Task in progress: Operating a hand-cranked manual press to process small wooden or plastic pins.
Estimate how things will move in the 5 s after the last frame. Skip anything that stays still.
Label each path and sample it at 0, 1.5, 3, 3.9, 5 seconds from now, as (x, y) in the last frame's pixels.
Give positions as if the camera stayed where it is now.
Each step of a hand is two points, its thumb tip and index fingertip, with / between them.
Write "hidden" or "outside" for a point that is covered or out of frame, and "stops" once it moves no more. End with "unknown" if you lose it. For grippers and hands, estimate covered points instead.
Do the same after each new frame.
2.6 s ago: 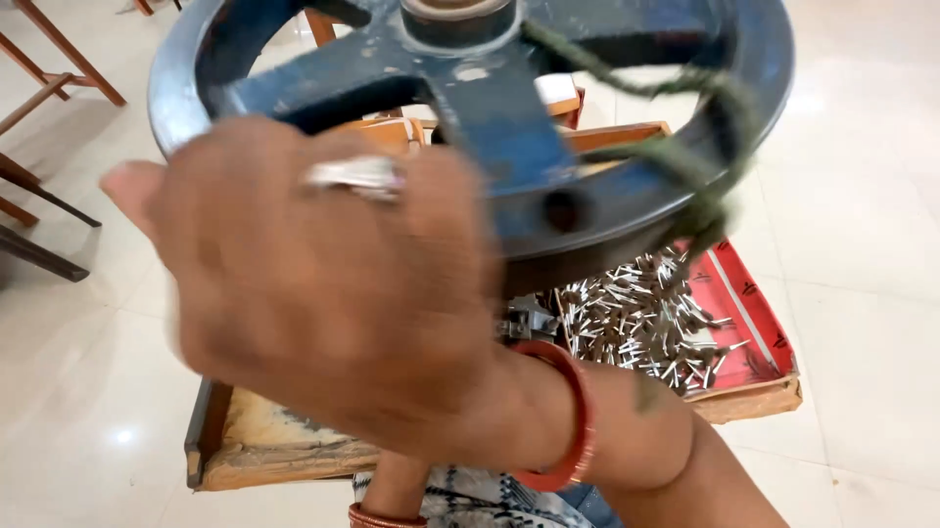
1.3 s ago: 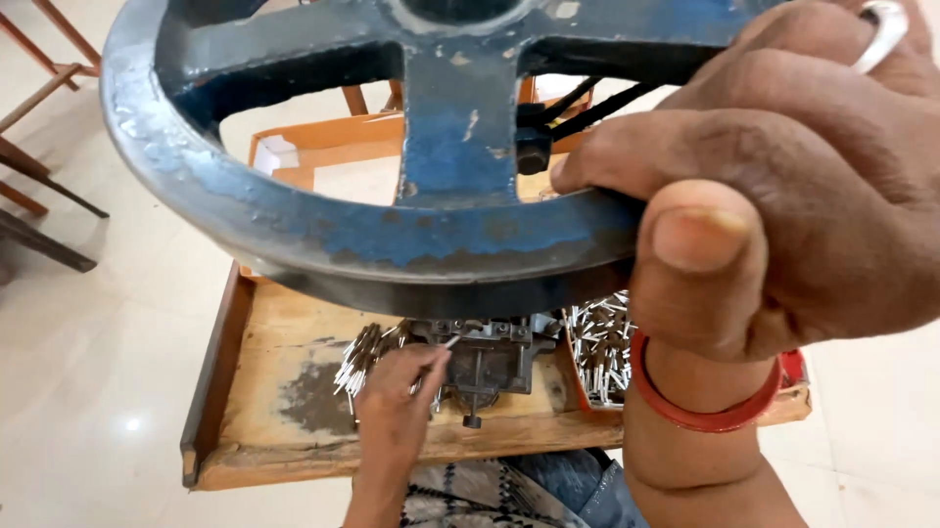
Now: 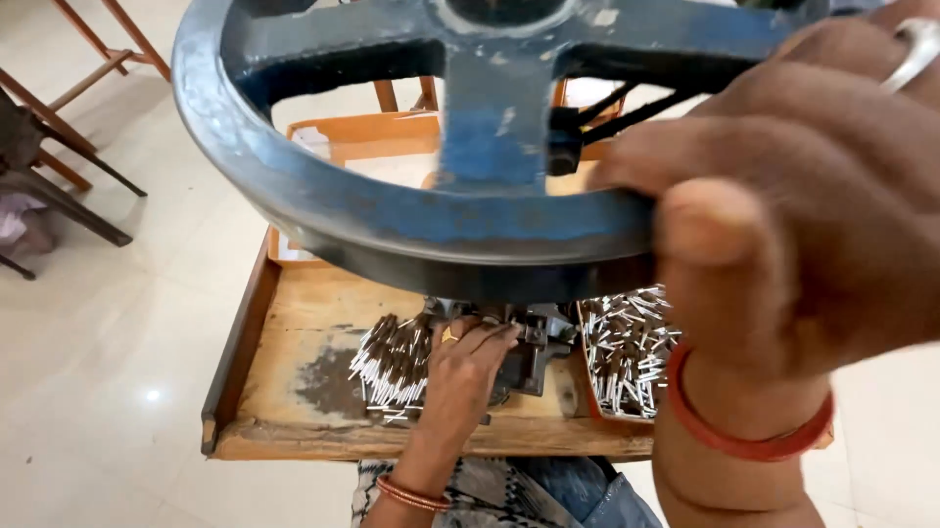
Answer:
blue metal press handwheel: (499, 91) (529, 81) (497, 100) (505, 90) (505, 96)
left hand: (504, 352)/(510, 325) (504, 337)/(495, 331) (428, 336)/(407, 350) (517, 352)/(486, 327) (532, 356)/(547, 337)
right hand: (785, 136)/(768, 139) (674, 179)/(625, 142) (695, 162)/(631, 143) (630, 205)/(607, 155) (817, 175)/(673, 154)

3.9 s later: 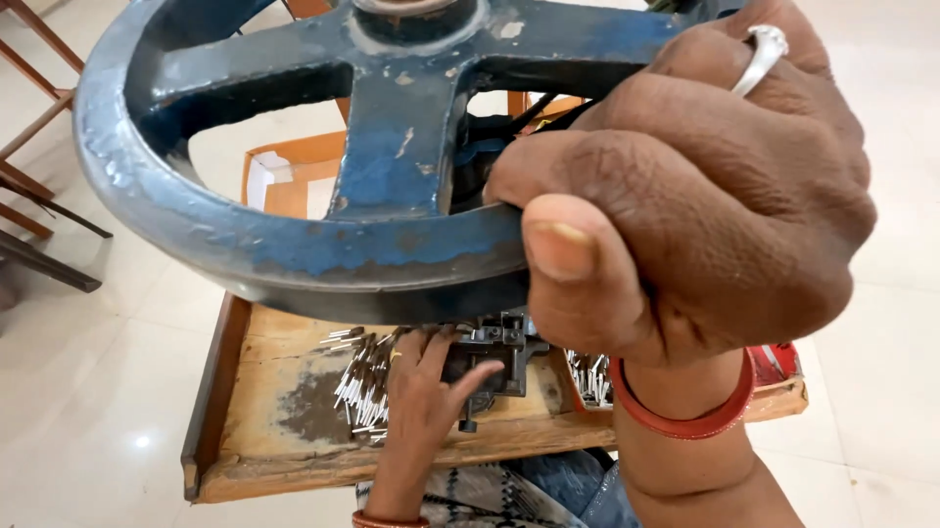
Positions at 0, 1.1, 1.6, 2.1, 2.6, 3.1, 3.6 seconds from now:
blue metal press handwheel: (405, 103) (419, 105) (417, 110) (374, 98) (393, 86) (414, 96) (408, 108)
left hand: (488, 358)/(456, 334) (505, 361)/(518, 340) (302, 357)/(308, 349) (342, 368)/(343, 352) (326, 361)/(320, 351) (479, 342)/(464, 335) (493, 390)/(474, 331)
right hand: (544, 222)/(532, 164) (733, 182)/(604, 158) (613, 200)/(559, 159) (576, 202)/(506, 158) (620, 207)/(549, 157) (531, 221)/(519, 150) (546, 220)/(529, 160)

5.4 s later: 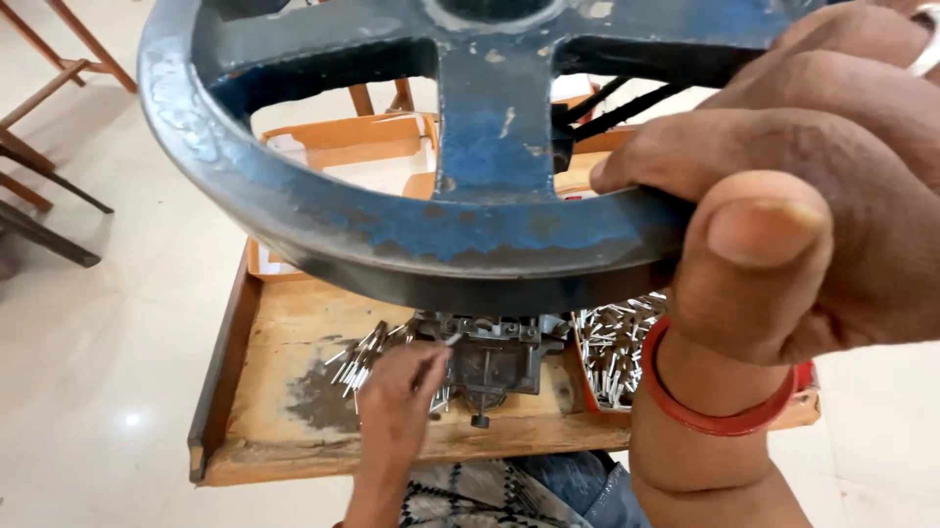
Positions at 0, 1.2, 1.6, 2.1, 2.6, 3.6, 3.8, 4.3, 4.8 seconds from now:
blue metal press handwheel: hidden (528, 68) (536, 82) (512, 88) (504, 87) (477, 82) (536, 82) (541, 93) (518, 79)
small silver pin with brown tip: hidden hidden hidden hidden hidden hidden hidden (349, 346) (456, 335)
left hand: (437, 358)/(433, 345) (504, 371)/(506, 335) (563, 361)/(573, 337) (336, 347)/(333, 343) (505, 339)/(484, 331) (505, 342)/(509, 322) (570, 370)/(577, 343) (338, 354)/(335, 361) (444, 349)/(437, 341)

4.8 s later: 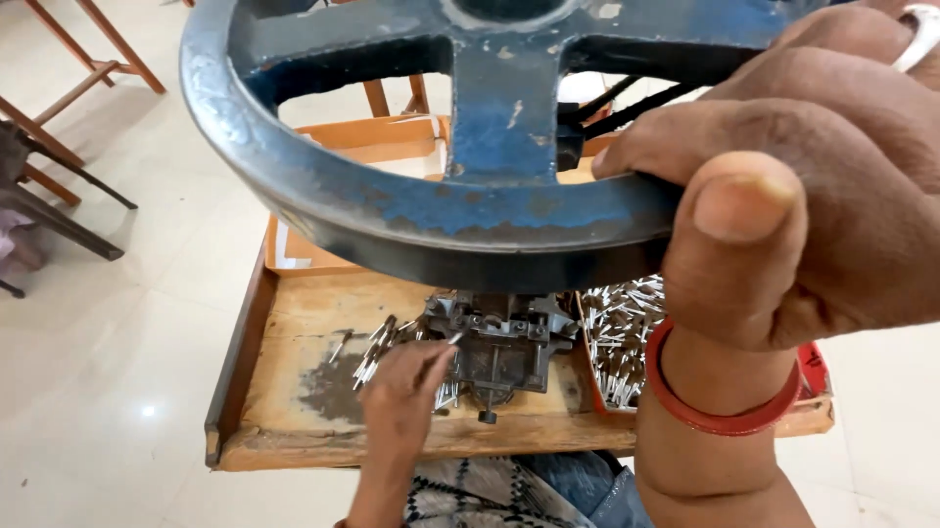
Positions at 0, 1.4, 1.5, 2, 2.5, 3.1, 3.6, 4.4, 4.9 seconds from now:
blue metal press handwheel: (508, 88) (466, 102) (467, 90) (507, 100) (512, 98) (526, 96) (472, 94) (531, 99) (528, 83)
left hand: (445, 352)/(438, 343) (515, 351)/(518, 330) (546, 357)/(560, 333) (325, 356)/(320, 356) (497, 340)/(490, 332) (524, 377)/(508, 332) (501, 356)/(509, 334) (341, 360)/(335, 358) (363, 347)/(358, 343)
right hand: (766, 206)/(669, 165) (653, 188)/(608, 156) (742, 190)/(646, 155) (661, 203)/(587, 154) (715, 209)/(648, 163) (658, 233)/(637, 165) (751, 192)/(702, 188) (630, 202)/(636, 158) (730, 192)/(634, 142)

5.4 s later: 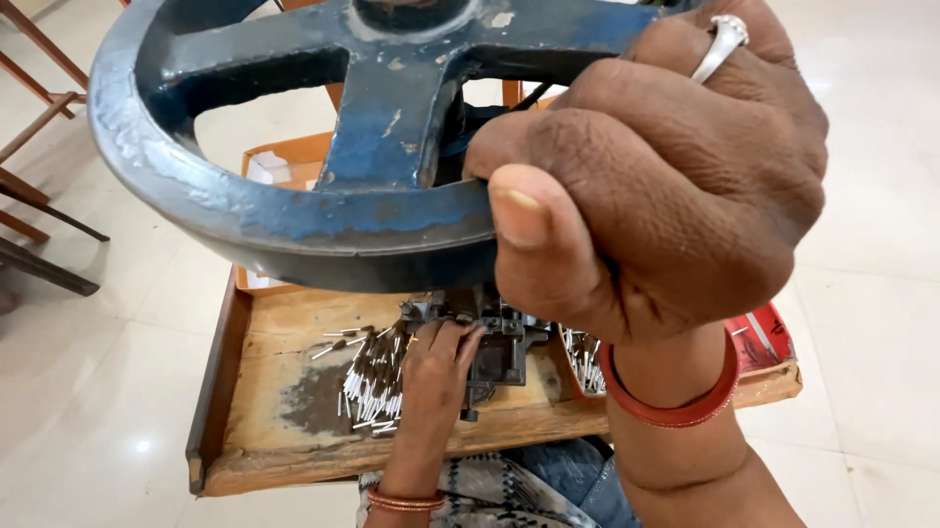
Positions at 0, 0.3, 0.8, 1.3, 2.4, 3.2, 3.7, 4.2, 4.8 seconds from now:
blue metal press handwheel: (397, 91) (405, 110) (391, 105) (444, 104) (388, 107) hidden hidden (480, 70) (381, 157)
left hand: (478, 335)/(463, 330) (491, 378)/(465, 330) (489, 378)/(481, 340) (529, 376)/(509, 369) (488, 364)/(449, 332) (590, 377)/(574, 320) unknown
right hand: (540, 165)/(507, 149) (550, 196)/(503, 152) (250, 259)/(334, 237) (649, 131)/(577, 138) (562, 202)/(515, 147) unknown

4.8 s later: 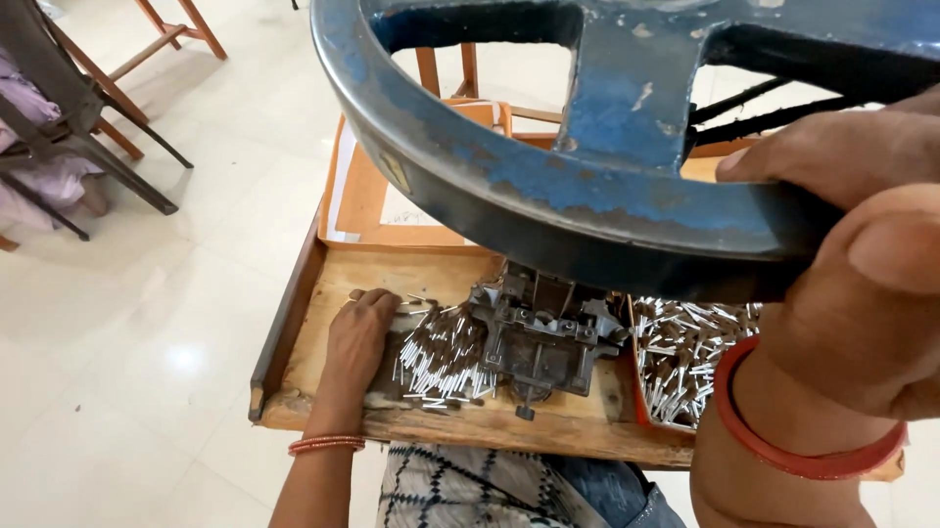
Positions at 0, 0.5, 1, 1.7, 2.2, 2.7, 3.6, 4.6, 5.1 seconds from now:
blue metal press handwheel: (637, 85) (582, 122) (593, 137) (617, 100) (614, 100) (612, 100) (622, 118) hidden hidden
left hand: (386, 311)/(394, 301) (498, 362)/(492, 349) (547, 391)/(518, 334) (555, 362)/(549, 327) (610, 355)/(628, 338) (397, 308)/(394, 305) (549, 389)/(535, 325) (540, 345)/(550, 324) (382, 363)/(366, 362)
right hand: (805, 184)/(766, 186) (681, 263)/(672, 196) (683, 325)/(675, 200) (887, 236)/(780, 167) unknown

